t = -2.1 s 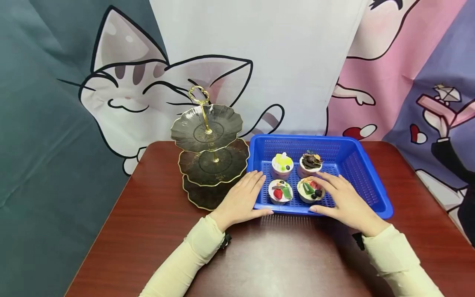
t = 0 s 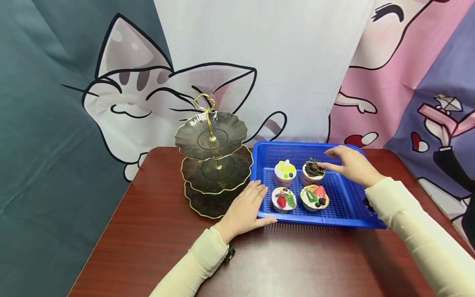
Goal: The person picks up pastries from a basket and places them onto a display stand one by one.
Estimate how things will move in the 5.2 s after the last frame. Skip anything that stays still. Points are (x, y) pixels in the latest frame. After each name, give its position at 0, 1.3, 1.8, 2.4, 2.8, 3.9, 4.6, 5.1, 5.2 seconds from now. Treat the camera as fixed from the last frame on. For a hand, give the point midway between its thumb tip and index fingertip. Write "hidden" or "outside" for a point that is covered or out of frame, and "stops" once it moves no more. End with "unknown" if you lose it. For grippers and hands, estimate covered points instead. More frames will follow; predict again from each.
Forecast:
chocolate-topped round cake: (312, 172) (313, 171) (313, 171) (315, 169) (316, 165) (307, 155) (300, 148) (295, 144) (294, 143)
right hand: (325, 161) (314, 171) (313, 172) (315, 169) (317, 164) (309, 155) (301, 146) (295, 142) (295, 141)

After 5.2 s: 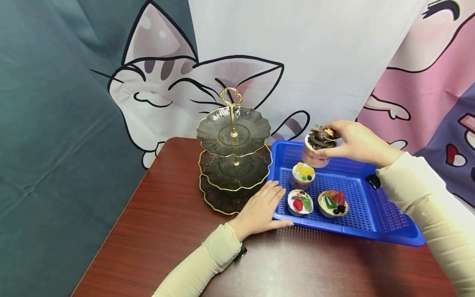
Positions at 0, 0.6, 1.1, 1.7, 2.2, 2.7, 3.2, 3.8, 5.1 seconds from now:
chocolate-topped round cake: (320, 146) (314, 136) (310, 125) (298, 114) (284, 108) (270, 104) (258, 107) (249, 110) (246, 110)
right hand: (320, 144) (315, 133) (311, 120) (298, 108) (285, 102) (268, 100) (255, 104) (246, 110) (244, 106)

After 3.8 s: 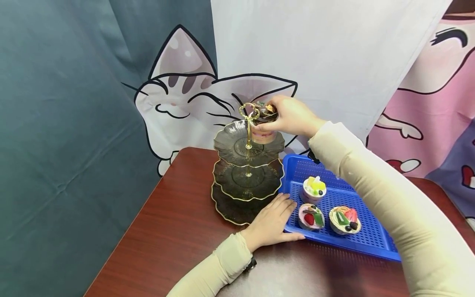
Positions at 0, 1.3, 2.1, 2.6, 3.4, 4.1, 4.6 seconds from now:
right hand: (262, 123) (260, 119) (290, 124) (304, 136) (313, 158) (320, 169) (323, 173)

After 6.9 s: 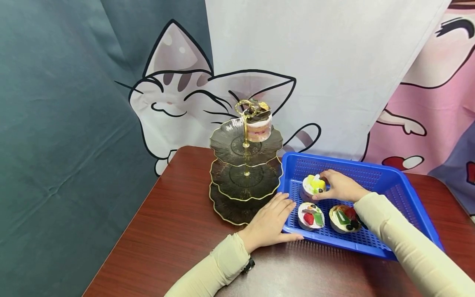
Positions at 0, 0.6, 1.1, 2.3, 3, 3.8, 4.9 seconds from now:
yellow fruit-topped round cake: (313, 188) (313, 188) (314, 188) (318, 185) (319, 181) (318, 176) (316, 168)
right hand: (316, 189) (316, 188) (316, 188) (322, 183) (325, 179) (324, 175) (321, 165)

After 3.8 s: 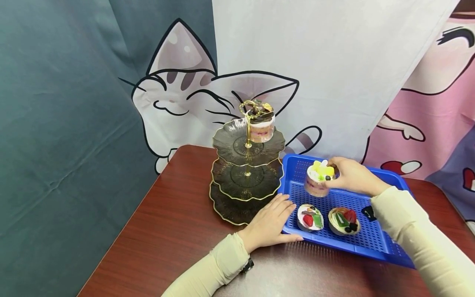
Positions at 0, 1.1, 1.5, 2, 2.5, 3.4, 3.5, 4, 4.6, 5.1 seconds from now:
yellow fruit-topped round cake: (319, 178) (317, 169) (316, 166) (314, 161) (312, 154) (305, 142) (304, 141) (296, 138) (285, 137) (274, 138)
right hand: (324, 177) (323, 167) (322, 163) (321, 158) (318, 150) (312, 138) (311, 137) (304, 133) (290, 135) (278, 136)

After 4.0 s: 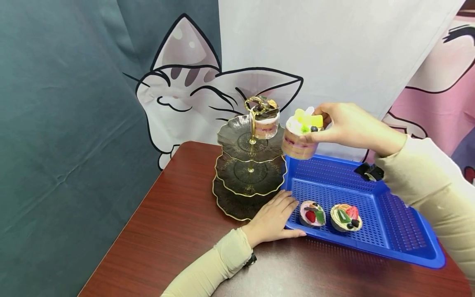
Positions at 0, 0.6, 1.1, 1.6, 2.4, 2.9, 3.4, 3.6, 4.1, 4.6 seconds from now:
yellow fruit-topped round cake: (301, 134) (291, 134) (279, 135) (270, 135) (264, 135) (264, 137) (264, 137) (264, 137) (262, 137) (259, 138)
right hand: (309, 130) (296, 132) (283, 133) (276, 135) (270, 138) (266, 137) (267, 134) (267, 134) (268, 134) (273, 135)

